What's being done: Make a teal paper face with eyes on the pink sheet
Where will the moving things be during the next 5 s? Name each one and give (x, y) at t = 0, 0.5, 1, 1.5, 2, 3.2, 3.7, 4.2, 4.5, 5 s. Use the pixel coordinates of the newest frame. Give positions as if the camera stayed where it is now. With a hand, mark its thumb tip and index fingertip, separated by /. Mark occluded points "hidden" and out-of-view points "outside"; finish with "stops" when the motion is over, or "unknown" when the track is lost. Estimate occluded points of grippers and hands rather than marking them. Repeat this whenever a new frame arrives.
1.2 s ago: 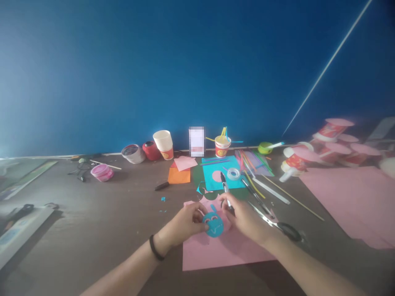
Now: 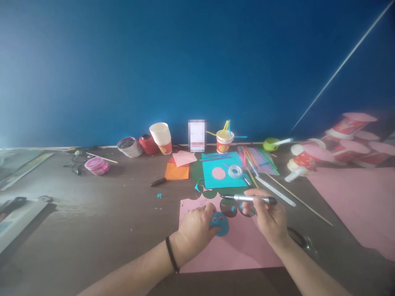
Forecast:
black and silver marker: (248, 198) (250, 196) (243, 198) (249, 194) (268, 181) (258, 192) stops
teal paper face: (219, 224) (207, 227) (215, 254) stops
small teal paper oval: (212, 209) (212, 209) (212, 209) (212, 209) (220, 220) (219, 222) (218, 222) (220, 218) stops
left hand: (214, 227)/(214, 216) (205, 222)/(202, 211) (205, 210)/(211, 206) (208, 208)/(214, 210) (212, 216)/(218, 221) (214, 225)/(216, 221) (214, 223)/(221, 215) (213, 221)/(220, 225) (198, 215)/(205, 218) (207, 226)/(222, 222)
right hand: (254, 198)/(248, 195) (256, 194)/(251, 192) (242, 195)/(241, 196) (249, 190)/(246, 192) (281, 176)/(274, 179) (259, 184)/(259, 191) stops

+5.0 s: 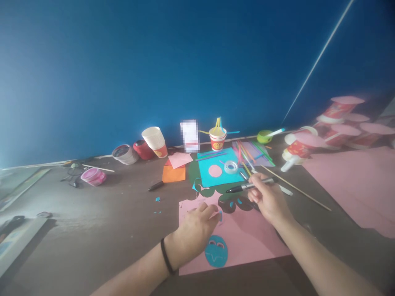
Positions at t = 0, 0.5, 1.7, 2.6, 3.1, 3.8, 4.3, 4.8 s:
black and silver marker: (249, 186) (240, 196) (235, 202) (234, 205) stops
left hand: (206, 225)/(221, 219) (201, 227)/(216, 221) (207, 216)/(217, 217) (210, 219)/(219, 218) stops
right hand: (252, 176)/(254, 183) (239, 187)/(240, 197) (233, 192)/(238, 204) (230, 195)/(235, 207) (229, 198)/(234, 209) (229, 197)/(234, 208) (229, 198)/(235, 209) (229, 200)/(234, 210)

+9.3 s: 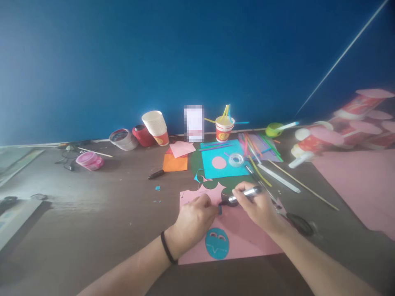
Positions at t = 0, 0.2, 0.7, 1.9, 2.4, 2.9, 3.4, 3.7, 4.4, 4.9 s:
left hand: (213, 211)/(218, 214) (213, 211)/(218, 214) (213, 218)/(218, 220) (213, 224)/(214, 227) (214, 225)/(216, 227) (212, 226)/(214, 229) (212, 226)/(215, 227) (212, 226)/(216, 227) stops

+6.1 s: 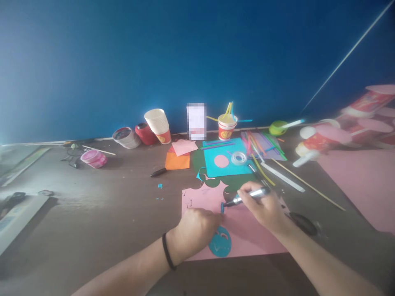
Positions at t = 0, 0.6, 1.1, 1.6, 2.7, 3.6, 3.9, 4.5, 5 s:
black and silver marker: (247, 197) (243, 202) (242, 203) (246, 204) (255, 193) (258, 193) stops
small teal paper oval: hidden hidden hidden (202, 229) (206, 215) (216, 208) (215, 209) (217, 208) (217, 205)
right hand: (240, 192)/(243, 200) (237, 198)/(240, 205) (236, 199)/(240, 206) (240, 202)/(244, 208) (250, 187)/(252, 196) (253, 187)/(254, 196) stops

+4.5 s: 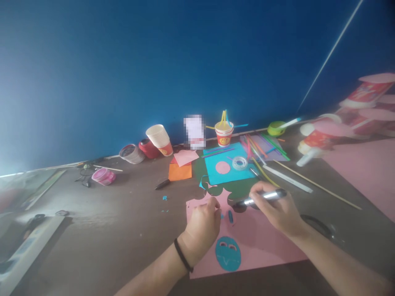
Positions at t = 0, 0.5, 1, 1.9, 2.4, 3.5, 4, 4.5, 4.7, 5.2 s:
black and silver marker: (260, 198) (260, 198) (260, 198) (247, 209) (244, 209) (243, 209) (242, 209) (243, 208) (244, 204) (243, 205)
left hand: (216, 210)/(220, 210) (215, 219)/(221, 212) (220, 220)/(229, 222) (210, 221)/(222, 220) stops
right hand: (253, 193)/(256, 202) (253, 193)/(257, 203) (253, 192)/(257, 202) (240, 203)/(246, 211) (238, 204)/(243, 213) (237, 204)/(242, 212) (237, 204)/(241, 212) (237, 203)/(242, 212) (238, 201)/(241, 208) (237, 201)/(242, 208)

